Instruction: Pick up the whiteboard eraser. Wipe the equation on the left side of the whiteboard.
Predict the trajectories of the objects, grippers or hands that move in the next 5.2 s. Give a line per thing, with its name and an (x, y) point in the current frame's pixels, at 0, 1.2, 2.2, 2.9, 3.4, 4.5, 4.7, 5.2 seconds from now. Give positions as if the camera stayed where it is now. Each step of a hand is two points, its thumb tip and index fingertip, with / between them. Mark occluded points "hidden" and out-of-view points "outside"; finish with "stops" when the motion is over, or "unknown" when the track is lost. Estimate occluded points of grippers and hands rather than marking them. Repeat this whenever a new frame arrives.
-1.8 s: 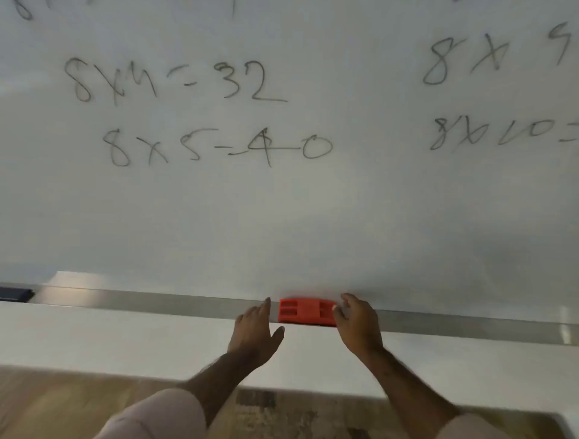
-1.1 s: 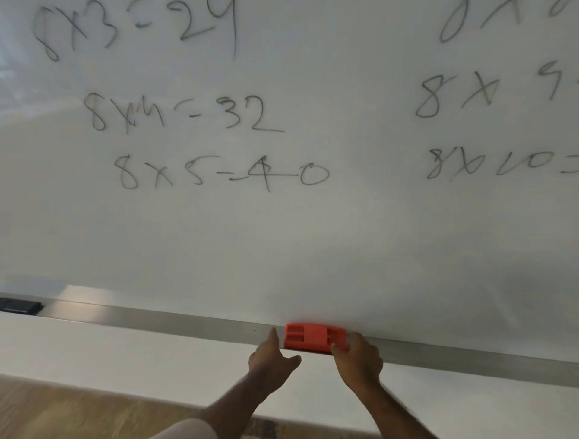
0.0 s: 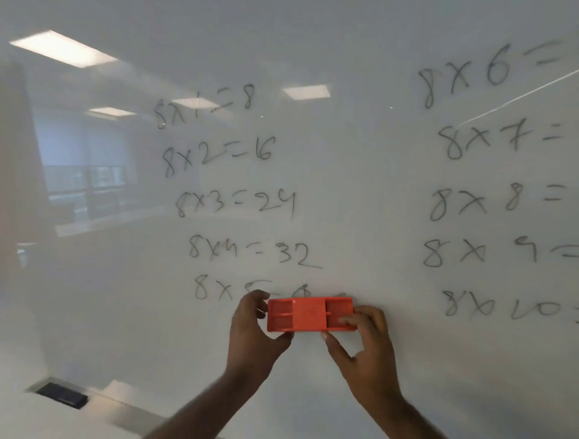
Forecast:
red whiteboard eraser: (310, 314) (264, 82) (233, 80) (207, 121) (183, 124) (175, 118) (166, 81) (181, 116)
left hand: (292, 334)/(272, 301) (154, 133)/(138, 94) (143, 130)/(127, 98) (145, 141)/(133, 108) (144, 143)/(132, 111) (142, 147)/(130, 117) stops
right hand: (326, 335)/(340, 323) (273, 104)/(272, 60) (244, 101)/(242, 56) (221, 127)/(213, 89) (192, 133)/(186, 97) (184, 121)/(177, 83) (173, 106)/(172, 66) (190, 128)/(189, 91)

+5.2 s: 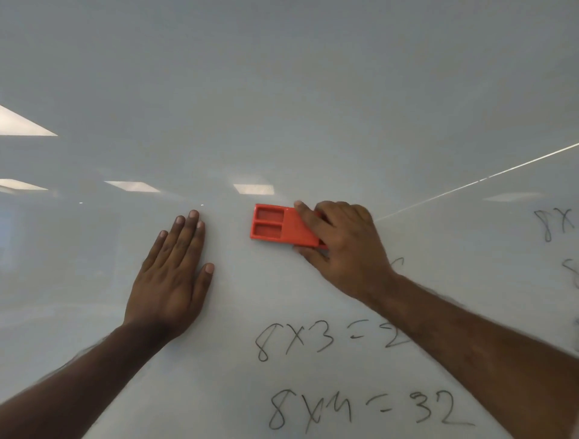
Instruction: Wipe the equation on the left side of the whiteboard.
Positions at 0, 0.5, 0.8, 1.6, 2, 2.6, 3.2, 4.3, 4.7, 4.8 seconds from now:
red whiteboard eraser: (292, 226) (352, 228) (376, 274) (414, 261) (446, 288) (413, 294) (343, 301) (315, 293) (334, 397) (327, 341)
left hand: (206, 262)/(194, 221) (205, 265)/(194, 224) (206, 265)/(193, 223) (214, 276)/(199, 233) (217, 289)/(204, 245) (219, 300)/(206, 255) (217, 305)/(202, 261) (207, 339)/(193, 295) (209, 351)/(195, 305) (209, 351)/(197, 306)
right hand: (301, 241)/(307, 200) (357, 248)/(363, 207) (388, 286)/(385, 244) (424, 285)/(432, 244) (436, 314)/(466, 294) (409, 322)/(435, 297) (353, 321)/(370, 284) (320, 319)/(333, 275) (347, 390)/(337, 345) (340, 353)/(343, 308)

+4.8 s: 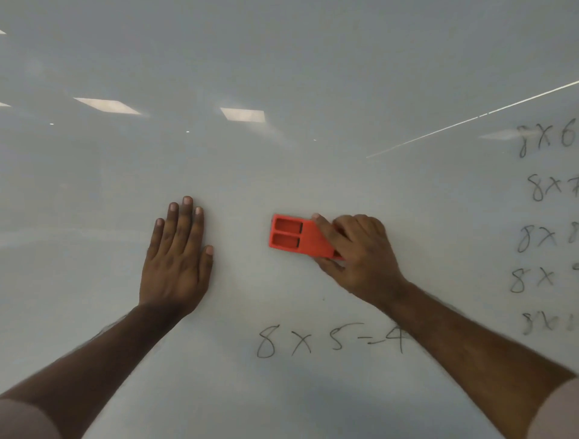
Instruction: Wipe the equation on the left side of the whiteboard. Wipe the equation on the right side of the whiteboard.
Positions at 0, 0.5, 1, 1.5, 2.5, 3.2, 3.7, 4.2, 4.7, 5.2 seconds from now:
red whiteboard eraser: (308, 237) (330, 243) (367, 258) (413, 264) (361, 342) (339, 364) (298, 374) (287, 371) (368, 335) (466, 210)
left hand: (204, 244)/(190, 206) (215, 241)/(200, 201) (243, 227)/(230, 185) (264, 226)/(252, 182) (277, 236)/(261, 195) (275, 234)/(261, 195) (276, 235)/(262, 196) (275, 235)/(262, 197) (276, 237)/(262, 197) (358, 194)/(342, 148)
right hand: (319, 246)/(325, 210) (335, 256)/(342, 220) (375, 264)/(381, 230) (419, 271)/(429, 237) (369, 358)/(377, 330) (349, 360)/(336, 336) (315, 368)/(297, 347) (306, 370)/(285, 349) (382, 342)/(378, 305) (457, 228)/(487, 181)

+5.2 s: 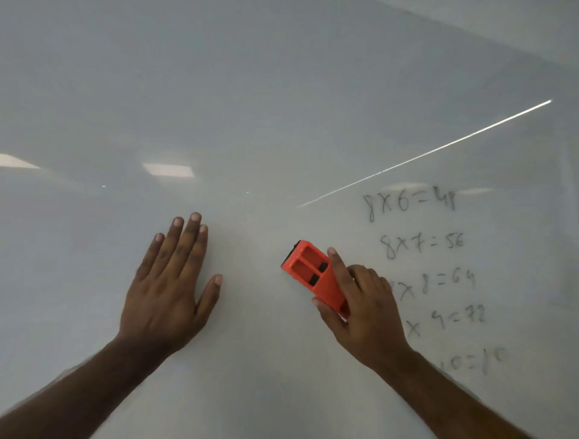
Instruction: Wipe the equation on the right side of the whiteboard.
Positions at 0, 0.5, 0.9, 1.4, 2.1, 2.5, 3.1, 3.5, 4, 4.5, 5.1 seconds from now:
red whiteboard eraser: (321, 279) (354, 185) (389, 185) (462, 183) (411, 200) (464, 193) (408, 223) (477, 227) (390, 255) (473, 218) (384, 268)
left hand: (214, 272)/(194, 223) (301, 196)/(281, 158) (322, 206)/(301, 169) (322, 210)/(298, 173) (318, 213)/(300, 177) (321, 214)/(302, 179) (319, 220)/(304, 185) (320, 227)/(303, 193) (326, 241)/(307, 205) (324, 248)/(308, 212) (324, 253)/(309, 216)
right hand: (317, 298)/(334, 250) (346, 200)/(359, 163) (386, 197)/(398, 165) (451, 185)/(474, 165) (413, 209)/(422, 180) (445, 198)/(467, 180) (408, 234)/(419, 204) (466, 233)/(483, 215) (385, 269)/(390, 236) (466, 224)/(482, 205) (376, 283)/(388, 252)

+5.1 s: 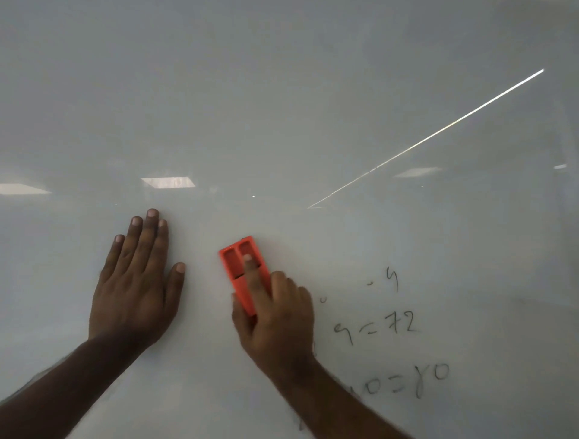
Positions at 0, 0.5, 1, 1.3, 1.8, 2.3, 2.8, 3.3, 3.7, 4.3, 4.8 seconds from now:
red whiteboard eraser: (248, 276) (360, 244) (368, 276) (254, 323) (364, 295) (384, 318) (241, 355) (372, 355) (464, 341) (342, 388) outside
left hand: (176, 264)/(155, 221) (171, 270)/(153, 226) (171, 270)/(150, 227) (172, 271)/(151, 229) (169, 276)/(150, 232) (172, 278)/(150, 236) (179, 286)/(155, 244) (176, 296)/(155, 253) (175, 297)/(156, 254) (180, 298)/(158, 257) (175, 351)/(160, 299)
right hand: (238, 296)/(253, 256) (352, 258)/(368, 224) (345, 288)/(368, 257) (247, 345)/(256, 301) (361, 311)/(373, 276) (367, 328)/(393, 301) (235, 383)/(248, 338) (365, 375)/(377, 340) (446, 347)/(476, 327) (324, 401)/(349, 371) outside

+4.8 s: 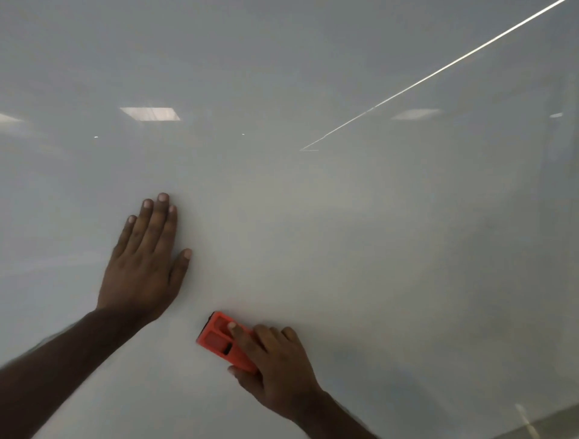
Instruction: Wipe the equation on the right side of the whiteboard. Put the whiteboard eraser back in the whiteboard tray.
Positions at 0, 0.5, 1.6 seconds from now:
red whiteboard eraser: (234, 345) (202, 392) outside
left hand: (183, 253)/(165, 209) (184, 414)/(180, 371) outside
right hand: (232, 366)/(236, 320) (206, 410)/(212, 364) outside

